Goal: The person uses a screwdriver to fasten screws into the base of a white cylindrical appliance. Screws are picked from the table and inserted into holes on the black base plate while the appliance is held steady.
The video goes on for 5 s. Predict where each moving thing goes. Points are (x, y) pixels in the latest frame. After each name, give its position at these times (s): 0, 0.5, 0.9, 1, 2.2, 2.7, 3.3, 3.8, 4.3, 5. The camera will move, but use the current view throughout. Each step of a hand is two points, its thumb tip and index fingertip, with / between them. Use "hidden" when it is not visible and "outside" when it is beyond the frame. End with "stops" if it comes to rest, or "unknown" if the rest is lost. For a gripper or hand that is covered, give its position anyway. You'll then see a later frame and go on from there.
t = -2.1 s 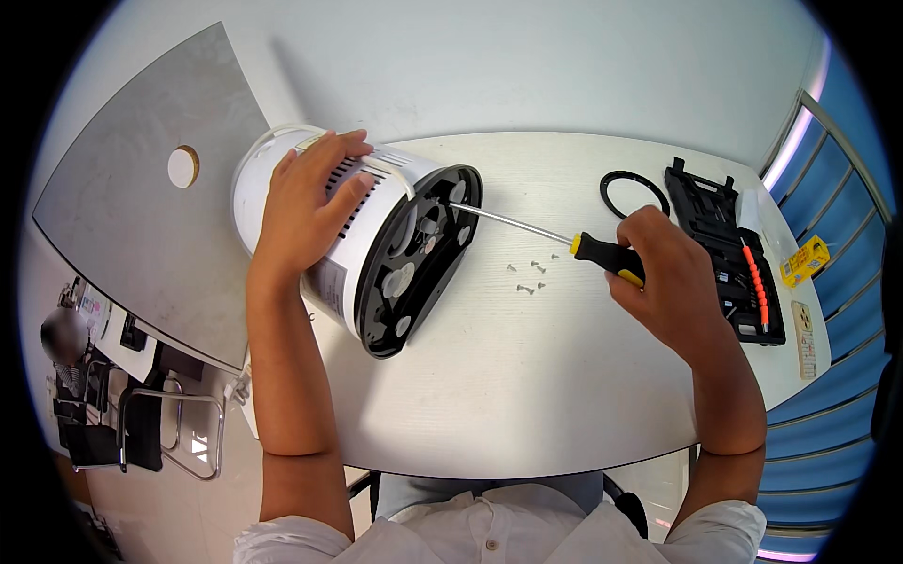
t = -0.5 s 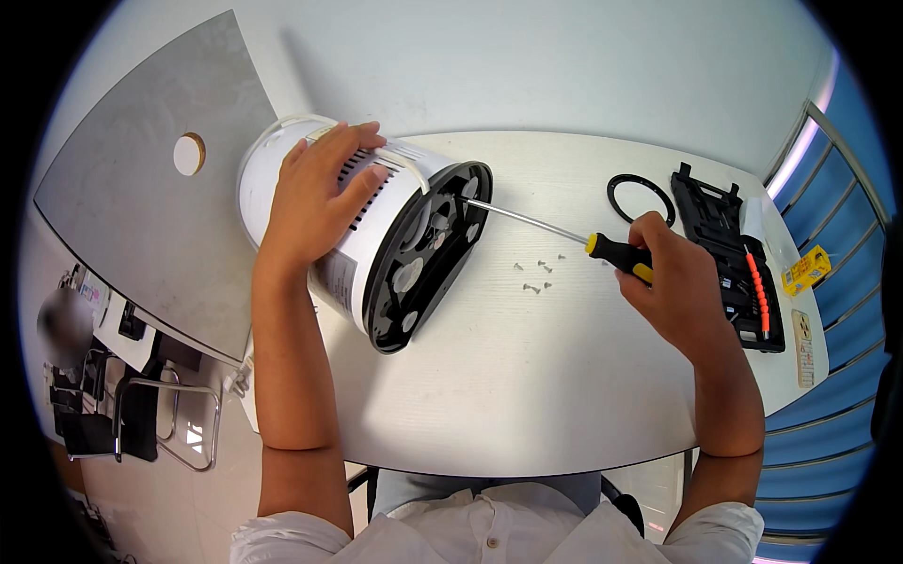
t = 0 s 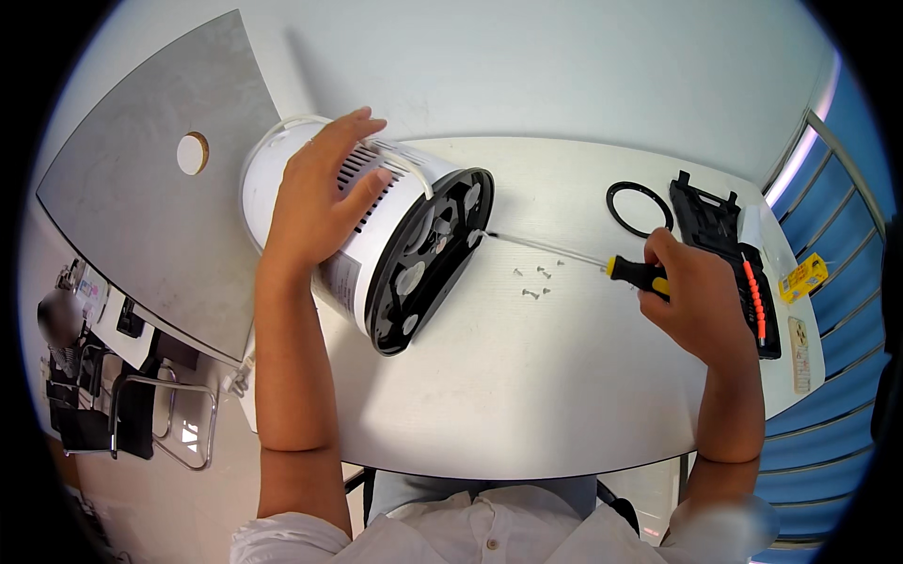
black and yellow screwdriver: (611, 266) (631, 290) (632, 282) (629, 276) (560, 277) (557, 278) (549, 303) (547, 305) (547, 305) (555, 291)
small metal screw: (488, 234) (532, 284) hidden hidden hidden hidden hidden hidden hidden hidden
left hand: (383, 173)/(378, 130) (527, 294)/(530, 276) (516, 290)/(512, 283) (515, 290)/(511, 281) (421, 176)/(405, 156) stops
right hand: (649, 290)/(660, 265) (674, 303)/(679, 288) (674, 301)/(680, 283) (672, 293)/(680, 278) (594, 302)/(593, 293) (589, 301)/(588, 296) (571, 333)/(582, 318) (570, 331)/(581, 326) (577, 331)/(584, 319) (583, 320)/(597, 299)

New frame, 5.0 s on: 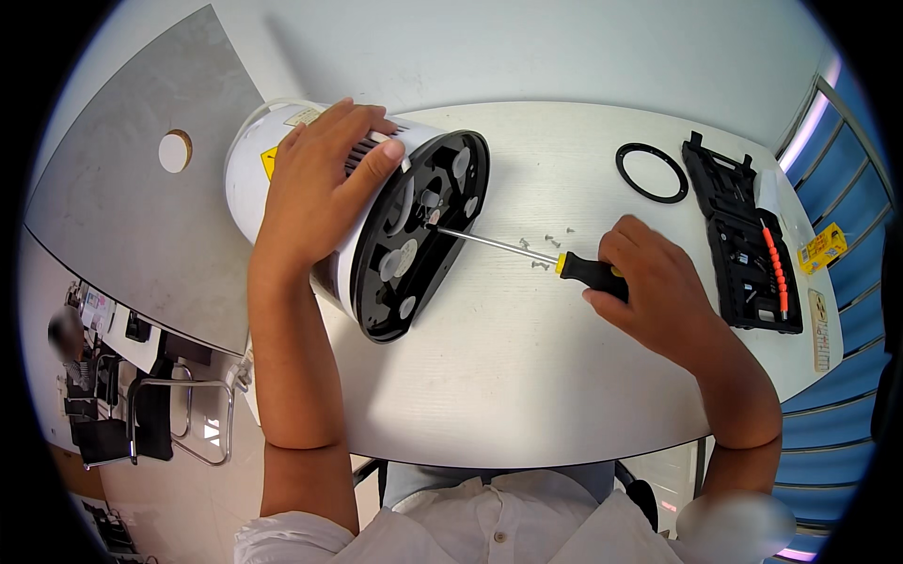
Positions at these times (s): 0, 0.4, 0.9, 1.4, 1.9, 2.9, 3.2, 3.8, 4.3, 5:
right hand: (593, 293)/(608, 270) (599, 290)/(610, 272) (586, 304)/(601, 287) (588, 300)/(598, 270) (588, 283)/(603, 282) (594, 309)/(609, 296) (583, 323)/(607, 304) (598, 290)/(616, 267) (597, 297)/(612, 275) (602, 297)/(616, 277)

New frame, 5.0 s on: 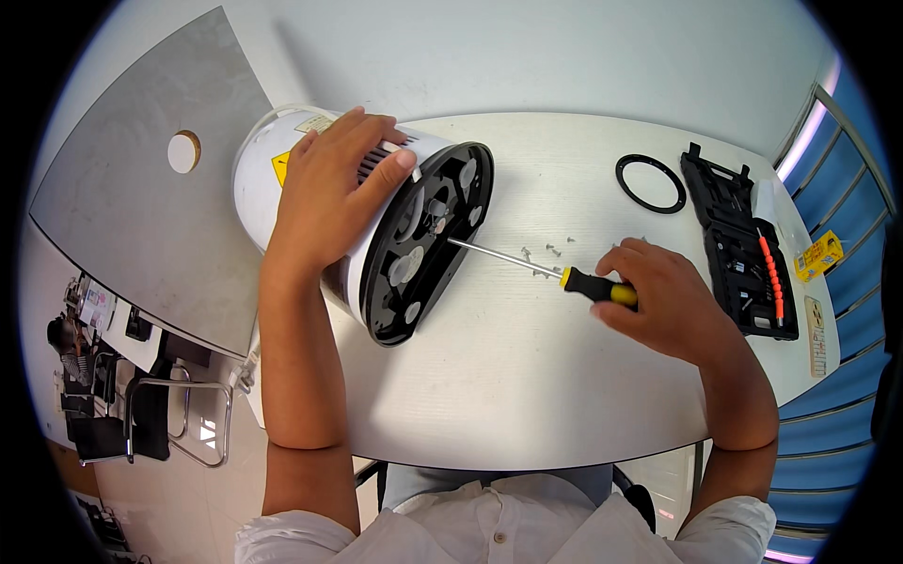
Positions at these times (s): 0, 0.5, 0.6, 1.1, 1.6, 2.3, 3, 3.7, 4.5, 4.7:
black and yellow screwdriver: (564, 278) (569, 266) (570, 267) (569, 270) (568, 269) (568, 270) (570, 270) (618, 269) (649, 251) (650, 242)
left hand: (410, 154)/(389, 132) (408, 154)/(389, 133) (411, 154)/(392, 133) (411, 152)/(392, 135) (409, 155)/(391, 134) (410, 155)/(389, 134) (412, 154)/(390, 133) (468, 193)/(442, 124) (515, 276)/(513, 269) (521, 276)/(518, 266)
right hand: (602, 304)/(615, 286) (598, 301)/(615, 284) (601, 299)/(618, 280) (599, 306)/(613, 289) (596, 301)/(616, 275) (598, 304)/(610, 275) (598, 300)/(614, 273) (652, 291)/(660, 274) (688, 270)/(693, 256) (686, 258)/(696, 249)

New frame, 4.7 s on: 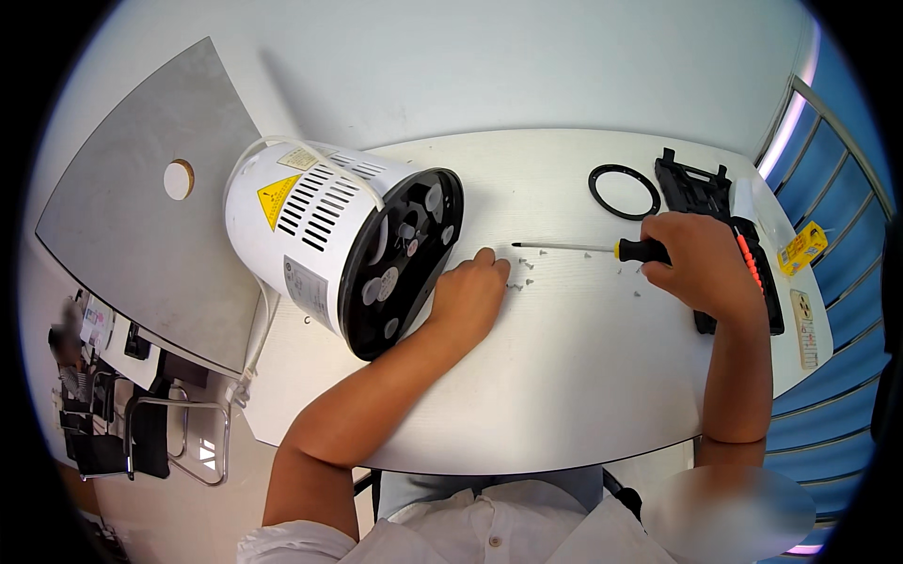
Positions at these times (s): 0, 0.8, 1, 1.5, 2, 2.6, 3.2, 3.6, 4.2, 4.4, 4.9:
black and yellow screwdriver: (618, 250) (536, 268) stops
left hand: (498, 290)/(495, 280) (366, 175)/(366, 168) stops
right hand: (654, 263)/(664, 253) (568, 293)/(578, 285) (568, 294)/(579, 284) (569, 293)/(580, 284) (568, 292)/(579, 284) (569, 288)/(579, 278) (561, 297)/(574, 299) (560, 287)/(569, 295) (557, 282)/(559, 303) (557, 283)/(561, 303) (560, 290)/(576, 278)

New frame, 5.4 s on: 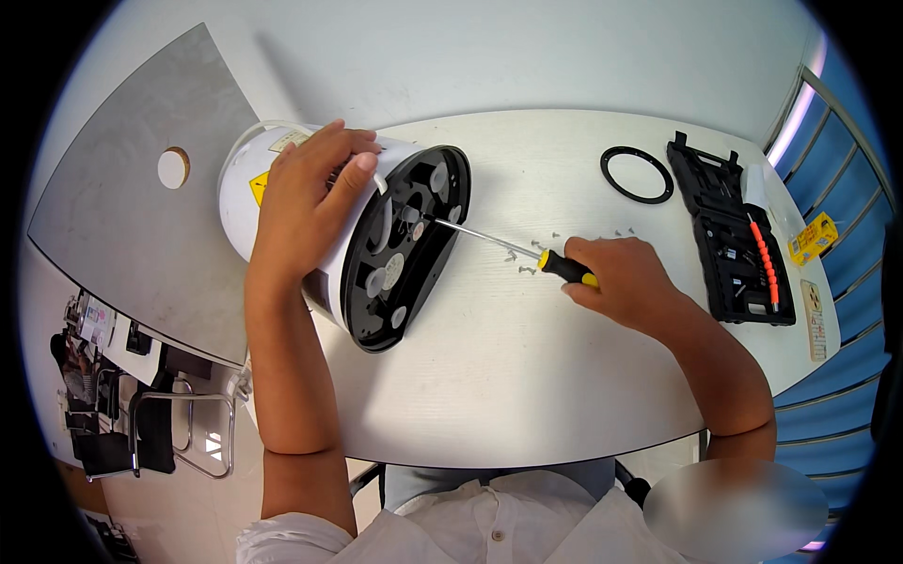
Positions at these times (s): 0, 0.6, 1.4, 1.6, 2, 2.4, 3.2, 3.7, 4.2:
black and yellow screwdriver: (543, 259) (545, 256) (552, 239) stops
right hand: (573, 286)/(584, 271) (581, 281)/(592, 265) (584, 266)/(596, 242) (595, 271)/(597, 245) (590, 271)/(595, 248) (600, 267)/(596, 245) (603, 266)/(601, 248) (600, 268)/(600, 253) (591, 271)/(600, 252)

